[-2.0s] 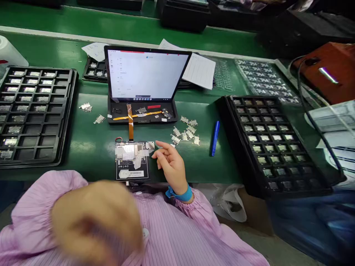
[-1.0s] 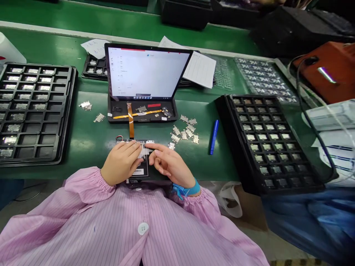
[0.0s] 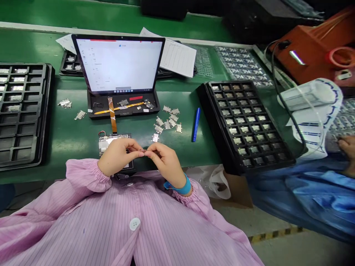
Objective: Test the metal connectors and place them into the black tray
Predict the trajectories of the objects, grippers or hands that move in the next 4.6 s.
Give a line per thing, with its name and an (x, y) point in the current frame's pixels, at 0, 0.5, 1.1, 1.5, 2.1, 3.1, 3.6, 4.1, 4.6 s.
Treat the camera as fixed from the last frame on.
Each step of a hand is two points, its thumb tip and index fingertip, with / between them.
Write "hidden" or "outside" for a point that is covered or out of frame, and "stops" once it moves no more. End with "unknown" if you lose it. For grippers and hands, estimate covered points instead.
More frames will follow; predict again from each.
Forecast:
silver metal connector: (80, 115) (80, 115) (82, 115) (89, 120) (102, 134) (135, 144) (136, 145) (135, 136) (134, 136)
small black memory card: hidden hidden (157, 134) (137, 142) (137, 139) (139, 144) hidden hidden hidden
left hand: (142, 151)/(142, 154) (133, 147)/(145, 143) (80, 121)/(80, 113) (87, 121)/(88, 120) (104, 134)/(98, 134) (129, 145)/(137, 142) (133, 146)/(139, 134) (127, 150)/(128, 140) (127, 149)/(128, 140)
right hand: (146, 150)/(148, 156) (148, 151)/(149, 156) (159, 130)/(160, 137) (141, 140)/(142, 145) (141, 137)/(140, 137) (140, 142)/(140, 137) (138, 144)/(139, 136) (139, 133)/(139, 131) (138, 134)/(138, 133)

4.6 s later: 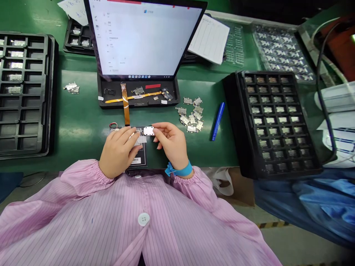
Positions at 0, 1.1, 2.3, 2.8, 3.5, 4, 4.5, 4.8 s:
left hand: (140, 145)/(142, 135) (145, 143)/(146, 123) (149, 139)/(154, 120) (112, 69)/(86, 26) (130, 89)/(121, 69) (150, 129)/(147, 124) (142, 123)/(146, 122) (143, 127)/(145, 124)

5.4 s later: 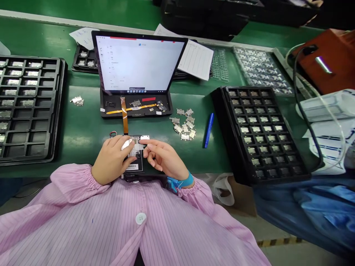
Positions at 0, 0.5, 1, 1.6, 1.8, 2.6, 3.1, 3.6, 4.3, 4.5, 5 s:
silver metal connector: (145, 138) (143, 143) (148, 155) (153, 157) (187, 139) hidden hidden hidden hidden hidden hidden
silver metal connector: (77, 100) (77, 100) (77, 100) (77, 100) (77, 100) (77, 100) (95, 129) (100, 136) (97, 134) (114, 139) (139, 140)
silver metal connector: (79, 102) (79, 102) (79, 102) (79, 102) (79, 102) (79, 101) (96, 130) (101, 140) (98, 135) stops
small black memory card: hidden hidden hidden hidden (181, 142) (160, 139) (150, 145) (145, 142) (145, 143) (145, 146) (155, 150)
left hand: (134, 155)/(135, 144) (139, 149)/(141, 143) (144, 155)/(143, 156) (149, 155)/(149, 157) (147, 149)/(152, 150) (83, 110)/(83, 102) (99, 138)/(100, 131) (99, 137)/(99, 133) (105, 136)/(103, 133) (118, 142)/(115, 137) (144, 141)/(149, 138)
right hand: (147, 144)/(140, 142) (146, 145)/(147, 145) (153, 153)/(158, 159) (159, 153)/(163, 162) (184, 140)/(183, 148) (163, 137)/(161, 138) (154, 144)/(151, 144) (149, 142)/(143, 135) (148, 144)/(145, 140) (148, 147)/(146, 143) (158, 153)/(158, 150)

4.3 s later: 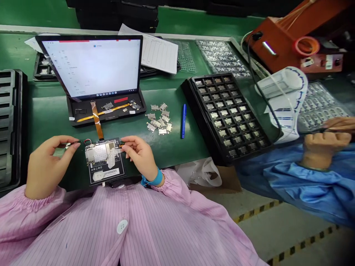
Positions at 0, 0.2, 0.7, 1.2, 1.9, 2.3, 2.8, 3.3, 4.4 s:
silver metal connector: (69, 146) (91, 146) (120, 139) (118, 143) (115, 151) (105, 160) (104, 162) (107, 160) (112, 159)
small black memory card: (121, 145) (121, 148) (131, 150) (129, 152) (128, 150) (118, 157) (118, 158) stops
left hand: (78, 146)/(76, 143) (93, 150)/(89, 145) (118, 143)/(122, 139) unknown
right hand: (124, 146)/(121, 142) (125, 148)/(122, 145) (134, 153)/(134, 150) (132, 155)/(129, 152) (129, 149)/(129, 146) (120, 155)/(122, 154) (120, 157)/(122, 155) (121, 157)/(124, 156) (123, 159)/(124, 156)

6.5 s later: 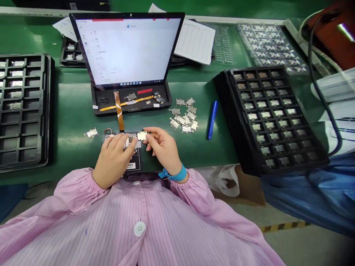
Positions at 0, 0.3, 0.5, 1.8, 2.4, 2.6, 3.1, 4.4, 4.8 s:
silver metal connector: (142, 136) (144, 135) (144, 136) (142, 136) (141, 135) (142, 136) (142, 135) (140, 136) (140, 145)
left hand: (131, 150)/(138, 139) (143, 141)/(143, 130) (144, 138)/(144, 134) (118, 151)/(117, 138) (128, 150)/(130, 141) (130, 151)/(133, 143) (128, 148)/(133, 144) (127, 148)/(133, 144) (134, 150)/(137, 141)
right hand: (146, 134)/(144, 129) (151, 133)/(151, 126) (153, 134)/(151, 127) (154, 136)/(149, 133) (154, 136)/(149, 133) (153, 137)/(148, 134) (152, 136)/(147, 136) (145, 140)/(140, 133) (144, 146)/(144, 146)

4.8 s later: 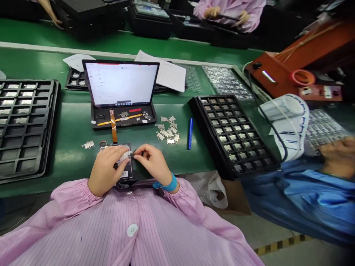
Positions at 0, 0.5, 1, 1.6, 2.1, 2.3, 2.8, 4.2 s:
silver metal connector: (132, 154) (140, 163) (148, 158) hidden hidden hidden hidden hidden
silver metal connector: (88, 145) (88, 145) (88, 145) (90, 145) (96, 146) (118, 148) (125, 149) (129, 154)
left hand: (127, 158)/(130, 151) (137, 159)/(135, 162) (140, 158)/(143, 155) (92, 146)/(88, 142) (102, 147)/(94, 150) (122, 150)/(111, 152) (130, 155)/(126, 146) (132, 156)/(133, 149)
right hand: (136, 155)/(136, 155) (146, 160)/(149, 165) (148, 162)/(149, 166) (139, 153)/(142, 154) (138, 150)/(139, 151) (138, 148)/(138, 149) (141, 148)/(137, 147) (136, 151)/(139, 157)

